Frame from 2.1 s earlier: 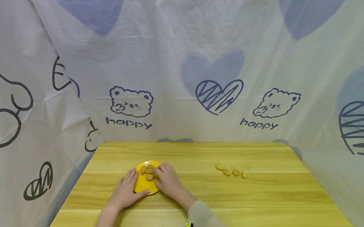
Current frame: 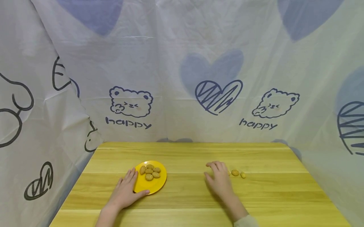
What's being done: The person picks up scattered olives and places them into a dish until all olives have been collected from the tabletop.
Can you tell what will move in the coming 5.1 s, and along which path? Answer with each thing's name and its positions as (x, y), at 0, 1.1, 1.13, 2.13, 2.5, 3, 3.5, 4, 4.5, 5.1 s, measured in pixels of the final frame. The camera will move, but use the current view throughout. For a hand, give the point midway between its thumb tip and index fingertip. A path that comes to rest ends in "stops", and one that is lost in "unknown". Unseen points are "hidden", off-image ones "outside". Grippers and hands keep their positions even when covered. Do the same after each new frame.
yellow-brown olive: (229, 173) (229, 173) (229, 173) (226, 172) (224, 171) (219, 169) (208, 170) (199, 172) (189, 174) (177, 177)
right hand: (203, 166) (220, 166) (220, 167) (221, 169) (220, 167) (215, 165) (205, 168) (196, 169) (187, 170) (175, 173)

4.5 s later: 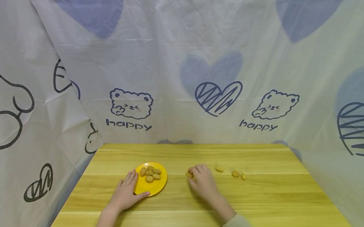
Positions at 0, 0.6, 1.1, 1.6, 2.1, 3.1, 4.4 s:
yellow-brown olive: (189, 175) (177, 178) (168, 179) (161, 180) (155, 181) (142, 179) (143, 177)
right hand: (187, 172) (175, 174) (166, 175) (160, 176) (155, 177) (142, 175) (144, 173)

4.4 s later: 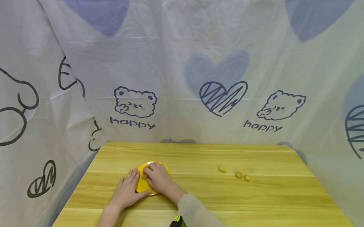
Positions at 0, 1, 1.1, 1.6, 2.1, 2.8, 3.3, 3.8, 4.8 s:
right hand: (146, 172) (156, 173) (158, 173) (169, 170) (183, 167) (200, 164) (211, 163) (217, 164) (218, 166)

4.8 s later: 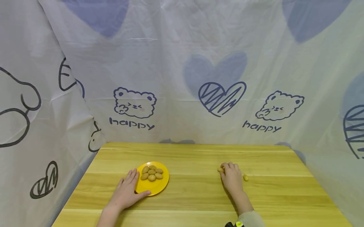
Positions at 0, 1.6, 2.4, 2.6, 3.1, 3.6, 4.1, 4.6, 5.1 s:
slender yellowish olive: (221, 170) (204, 170) (190, 174) (186, 175) (177, 177) (169, 178) (163, 180) (159, 182) (157, 181)
right hand: (217, 167) (202, 167) (188, 172) (184, 172) (175, 173) (167, 174) (162, 176) (159, 177) (157, 177)

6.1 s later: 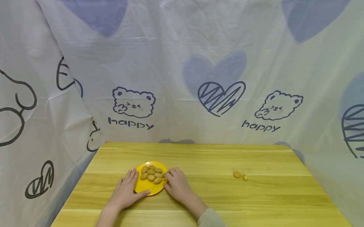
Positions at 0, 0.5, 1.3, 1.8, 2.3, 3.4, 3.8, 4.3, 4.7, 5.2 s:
right hand: (163, 177) (171, 175) (182, 174) (190, 171) (200, 168) (222, 166) (226, 167) (231, 170) stops

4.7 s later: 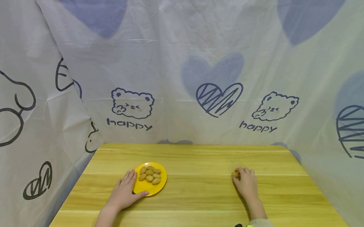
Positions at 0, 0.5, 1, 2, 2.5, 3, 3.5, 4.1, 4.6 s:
plump yellow-brown olive: (235, 175) (233, 174) (230, 174) (208, 178) (197, 182) (189, 186) (178, 186) (169, 186) (162, 183)
right hand: (230, 171) (228, 171) (225, 170) (204, 174) (194, 179) (186, 182) (175, 183) (167, 182) (159, 180)

